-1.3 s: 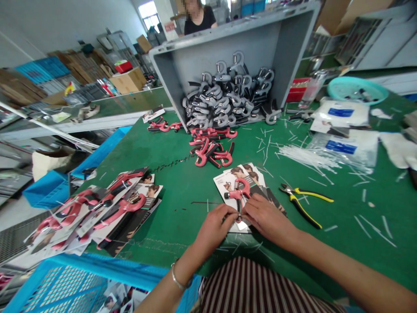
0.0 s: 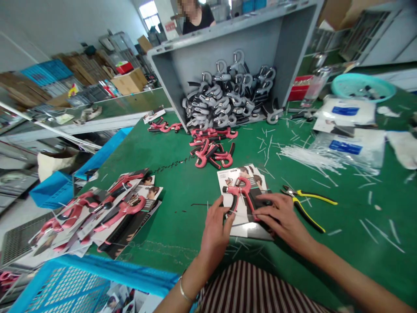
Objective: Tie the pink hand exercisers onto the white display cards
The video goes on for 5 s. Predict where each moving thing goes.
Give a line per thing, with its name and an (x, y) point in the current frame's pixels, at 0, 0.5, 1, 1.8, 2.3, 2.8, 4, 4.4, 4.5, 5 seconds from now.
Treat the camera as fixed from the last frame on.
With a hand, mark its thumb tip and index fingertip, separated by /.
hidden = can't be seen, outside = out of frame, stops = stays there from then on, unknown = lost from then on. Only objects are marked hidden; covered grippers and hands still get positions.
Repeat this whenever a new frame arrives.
pink hand exerciser: (240, 193) (245, 197) (233, 204) (234, 204) (226, 196) (205, 180) (109, 195) (75, 201) stops
printed white display card: (244, 206) (248, 205) (238, 210) (239, 211) (230, 204) (201, 182) (115, 188) (59, 192) stops
yellow and black cutting pliers: (299, 198) (295, 208) (267, 213) (259, 212) (251, 277) (238, 228) (287, 215) (302, 211) stops
left hand: (229, 215)/(229, 211) (236, 199)/(238, 198) (222, 203)/(223, 199) (223, 202)/(224, 199) (216, 197)/(216, 194) (198, 195)/(197, 191) unknown
right hand: (264, 213)/(259, 209) (304, 211)/(290, 209) (279, 218)/(263, 197) (271, 218)/(261, 198) (270, 273)/(256, 264) (241, 240)/(235, 217) unknown

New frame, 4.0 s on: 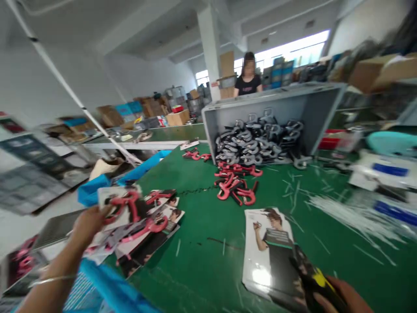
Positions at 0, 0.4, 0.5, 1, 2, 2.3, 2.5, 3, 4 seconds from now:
pink hand exerciser: (154, 211) (132, 209) stops
printed white display card: (150, 216) (127, 215) stops
yellow and black cutting pliers: (325, 286) (345, 287) stops
printed white display card: (274, 256) (274, 256) (274, 256) (281, 257) (282, 257) (282, 257) (283, 257) (277, 251) (270, 245)
white zip tie: hidden hidden hidden hidden hidden (349, 210) (350, 235) (335, 238) (303, 245)

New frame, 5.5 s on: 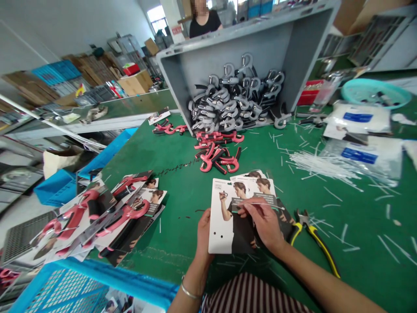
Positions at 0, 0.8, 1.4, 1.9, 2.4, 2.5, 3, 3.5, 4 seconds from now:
printed white display card: (233, 217) (236, 221) (234, 228) (238, 229) (237, 226) (236, 226) (236, 220) stops
white zip tie: (256, 205) (255, 216) (248, 214) (247, 210) (245, 210) (245, 210) hidden hidden hidden
left hand: (222, 215)/(220, 209) (230, 220)/(229, 215) (225, 235)/(230, 225) (230, 239)/(240, 226) (235, 231)/(240, 220) (234, 230)/(239, 221) (230, 226)/(232, 222) (226, 223)/(232, 215) (227, 222)/(231, 216)
right hand: (246, 205)/(242, 205) (241, 214)/(237, 214) (244, 213)/(241, 215) (246, 213)/(242, 211) (245, 211)/(242, 213) (245, 211)/(242, 213) (244, 216)/(235, 217) (241, 219)/(235, 217) (241, 219)/(235, 216)

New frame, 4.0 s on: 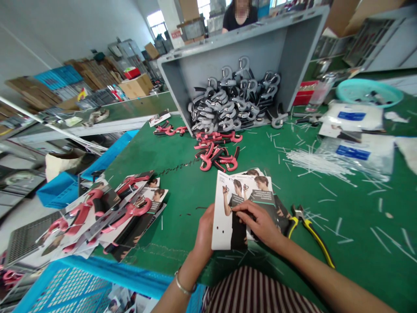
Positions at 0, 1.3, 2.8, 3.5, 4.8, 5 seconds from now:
printed white display card: (235, 212) (244, 206) (253, 233) (250, 229) (256, 222) (256, 222)
white zip tie: hidden (306, 175) (267, 207) (265, 211) (273, 238) (267, 252)
left hand: (227, 216)/(230, 211) (235, 211)/(230, 200) (234, 200)/(237, 208) (232, 198)/(236, 206) stops
right hand: (240, 213)/(234, 211) (304, 181)/(302, 179) (265, 206)/(253, 198) (263, 211)/(250, 203) (272, 234)/(256, 224) (268, 246)/(251, 237)

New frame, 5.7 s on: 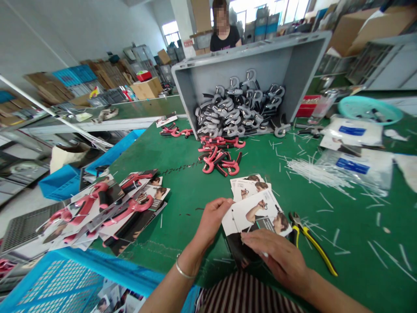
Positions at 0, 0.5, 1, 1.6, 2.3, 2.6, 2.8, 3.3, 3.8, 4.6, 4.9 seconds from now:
printed white display card: (255, 225) (254, 226) (251, 234) (251, 222) (258, 220) (258, 223) (257, 223) (255, 228) (256, 232) (252, 232) (253, 236)
white zip tie: (265, 253) (269, 243) (266, 207) (250, 195) (250, 192) (248, 196) (248, 196) (244, 200) (246, 205) stops
left hand: (233, 200)/(236, 208) (232, 200)/(235, 208) (236, 205)/(237, 212) (236, 194)/(236, 201) (236, 203)/(237, 202) (230, 216)/(235, 219) (228, 233)/(237, 231) (236, 212)/(241, 210) (234, 215)/(240, 212) (234, 217)/(240, 215) (231, 218)/(238, 217)
right hand: (263, 251)/(248, 243) (265, 243)/(251, 237) (266, 211)/(256, 204) (249, 196)/(243, 195) (245, 195)/(245, 197) (243, 199)/(242, 201) (243, 199)/(242, 201) (242, 203)/(240, 205) (240, 207)/(238, 209) stops

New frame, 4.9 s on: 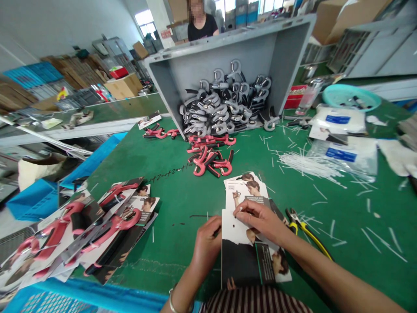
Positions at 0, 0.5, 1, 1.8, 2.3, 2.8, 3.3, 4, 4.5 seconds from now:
printed white display card: (253, 244) (265, 250) (258, 262) (258, 274) (257, 276) (254, 249) (234, 222) (249, 216) (249, 216)
white zip tie: (240, 210) (240, 213) (236, 232) (229, 252) (232, 248) (221, 243) (205, 225) (223, 228) (223, 228)
pink hand exerciser: (224, 164) (224, 164) (224, 164) (224, 164) (224, 164) (224, 164) (223, 165) (259, 167) (265, 169)
left hand: (229, 226)/(235, 223) (235, 229)/(239, 229) (231, 229)/(230, 220) (229, 247)/(225, 237) (229, 243)/(226, 243) (219, 232)/(220, 224) (218, 229)/(221, 234) (215, 226)/(213, 215) (209, 224)/(213, 219)
right hand: (239, 214)/(237, 216) (241, 216)/(242, 219) (243, 250)/(238, 234) (235, 256)/(231, 254) (246, 267)/(243, 267) (252, 209)/(243, 208) (229, 170)/(225, 169) (262, 168)/(256, 162) (261, 149)/(262, 147)

